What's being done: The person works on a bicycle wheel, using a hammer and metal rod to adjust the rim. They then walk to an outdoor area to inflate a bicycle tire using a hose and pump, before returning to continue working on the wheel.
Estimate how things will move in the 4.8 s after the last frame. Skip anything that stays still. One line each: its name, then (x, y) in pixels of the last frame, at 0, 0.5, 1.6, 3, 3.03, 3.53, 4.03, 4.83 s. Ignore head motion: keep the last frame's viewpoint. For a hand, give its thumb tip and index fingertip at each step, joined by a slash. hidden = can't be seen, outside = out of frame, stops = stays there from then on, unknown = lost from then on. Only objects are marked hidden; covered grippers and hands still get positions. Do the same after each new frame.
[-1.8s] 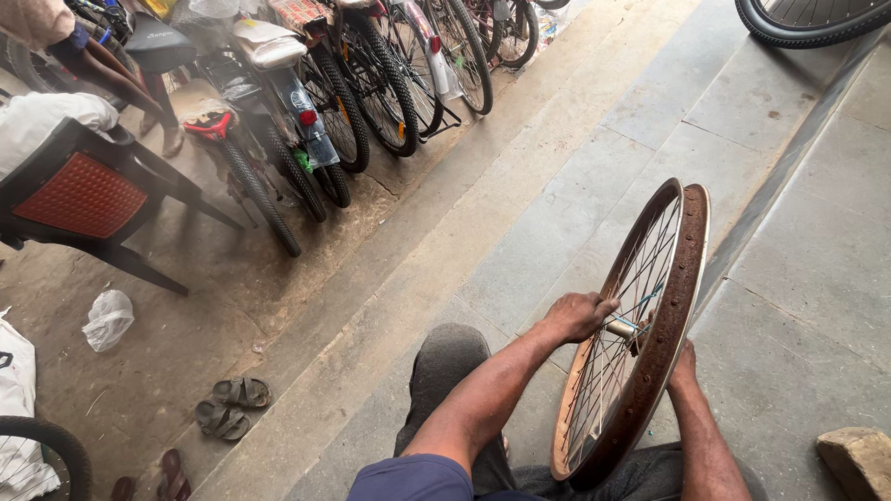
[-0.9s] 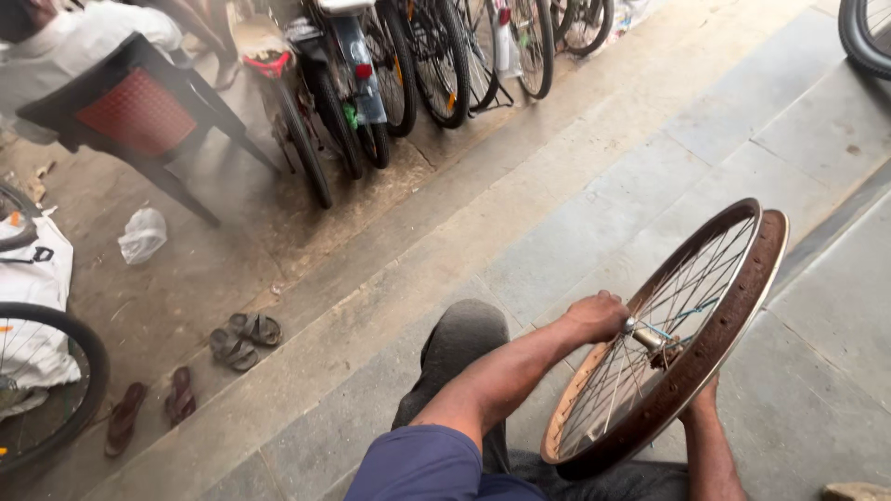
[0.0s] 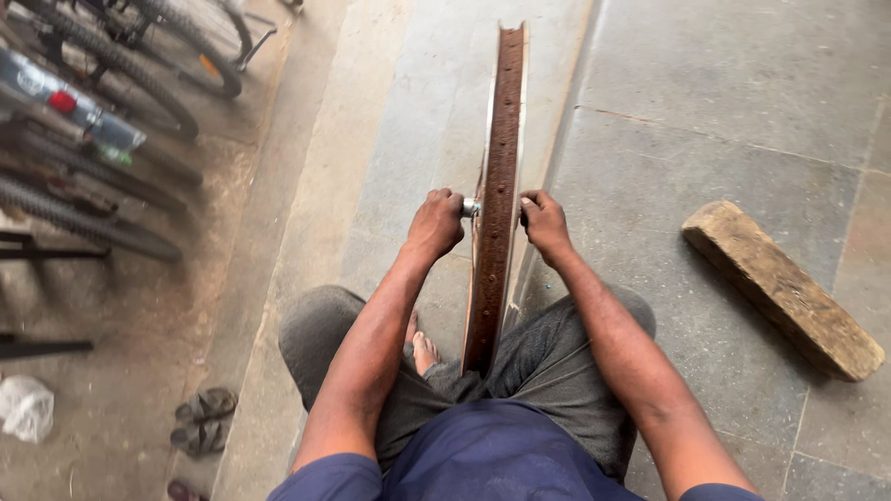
rusty spoked bicycle wheel without tire: (494, 206) (617, 193) (760, 152) (727, 127) stops
left hand: (450, 215)/(457, 211) (570, 166)/(564, 158) (467, 265)/(455, 258) (502, 254)/(500, 253) (485, 261)/(483, 260) (276, 259)/(276, 254) unknown
right hand: (528, 201)/(524, 195) (744, 276)/(748, 248) (720, 253)/(682, 245) (595, 316)/(605, 325) (598, 313)/(608, 324) (420, 213)/(411, 220) unknown

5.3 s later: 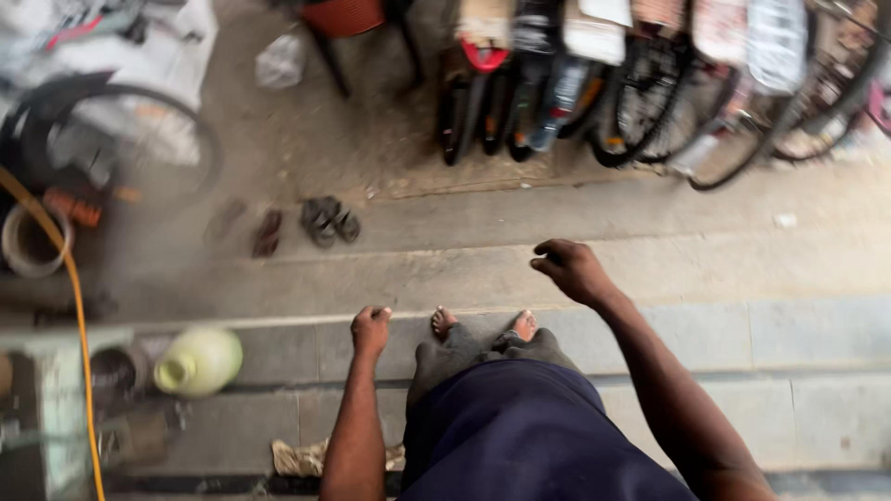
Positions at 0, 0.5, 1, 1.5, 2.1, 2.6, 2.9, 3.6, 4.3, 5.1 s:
left hand: (390, 310)/(385, 312) (368, 341)/(366, 349) (335, 315)/(337, 324) (240, 197)/(243, 206) (165, 147)/(171, 152) outside outside outside outside outside
right hand: (533, 264)/(536, 253) (391, 262)/(393, 253) (322, 172)/(325, 169) (253, 84)/(259, 87) outside outside outside outside outside outside

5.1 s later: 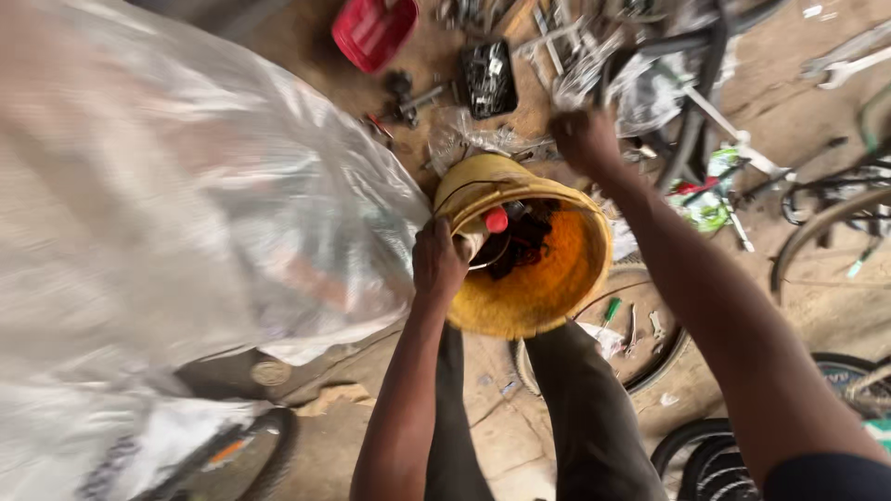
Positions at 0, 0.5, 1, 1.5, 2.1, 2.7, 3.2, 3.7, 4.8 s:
left hand: (459, 240)/(444, 216) (451, 226)/(445, 204) (448, 230)/(445, 208) (453, 234)/(445, 216) outside outside outside outside outside

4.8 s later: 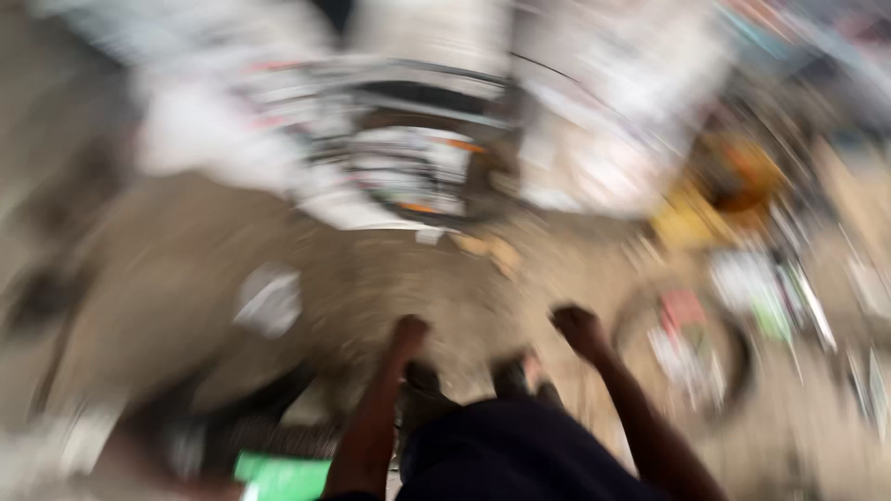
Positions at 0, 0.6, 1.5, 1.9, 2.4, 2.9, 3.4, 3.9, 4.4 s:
left hand: (434, 321)/(428, 320) (626, 311)/(614, 301) (761, 300)/(753, 290) (842, 334)/(827, 320) outside outside outside outside outside
right hand: (551, 311)/(552, 311) (759, 417)/(750, 414) (826, 483)/(814, 480) outside outside outside outside outside outside

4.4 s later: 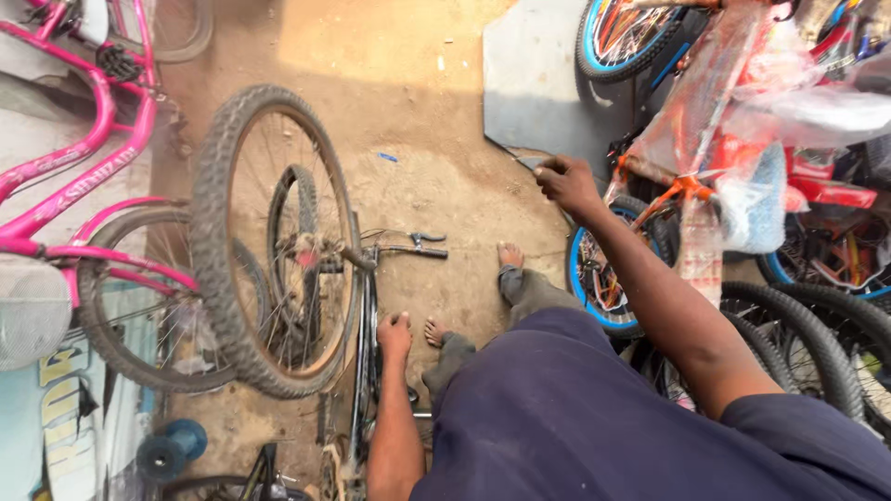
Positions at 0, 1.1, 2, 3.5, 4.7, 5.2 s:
left hand: (408, 318)/(406, 321) outside outside outside outside outside
right hand: (537, 183)/(538, 188) outside outside outside outside outside

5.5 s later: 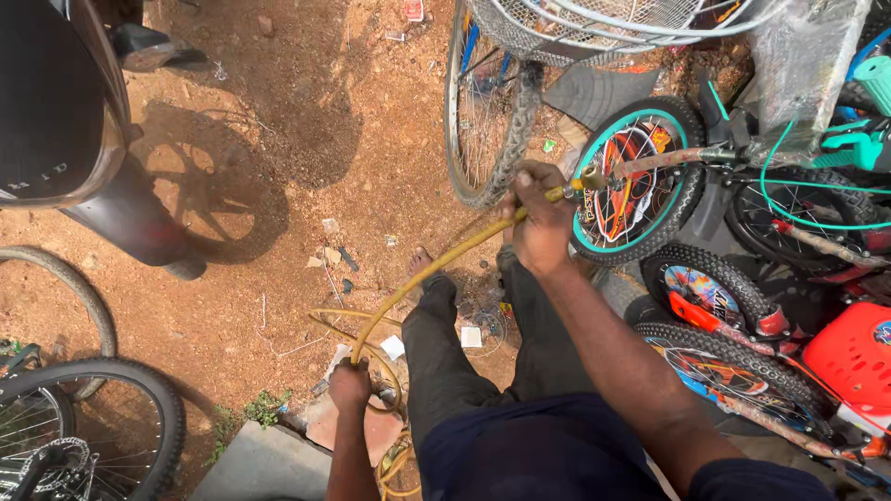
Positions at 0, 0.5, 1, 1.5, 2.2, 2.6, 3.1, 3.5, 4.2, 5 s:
long yellow air hose: (411, 284) (574, 224) (523, 238) (504, 205) (437, 212) (478, 187) (436, 219) stops
left hand: (370, 357)/(359, 361) (519, 219)/(486, 187) (513, 165)/(500, 145) (480, 192)/(454, 177) (505, 139)/(470, 143) (495, 104)/(462, 102) (481, 102)/(439, 103) (486, 105)/(464, 112) (494, 108)/(475, 118) (493, 108)/(476, 116)
right hand: (526, 180)/(525, 171) (643, 200)/(649, 182) (526, 318)/(529, 312) (515, 275)/(496, 272) (507, 204)/(509, 190) (506, 167)/(502, 167) (464, 149)/(462, 167) (449, 156)/(448, 171) (457, 152)/(453, 169) (456, 152)/(453, 169)

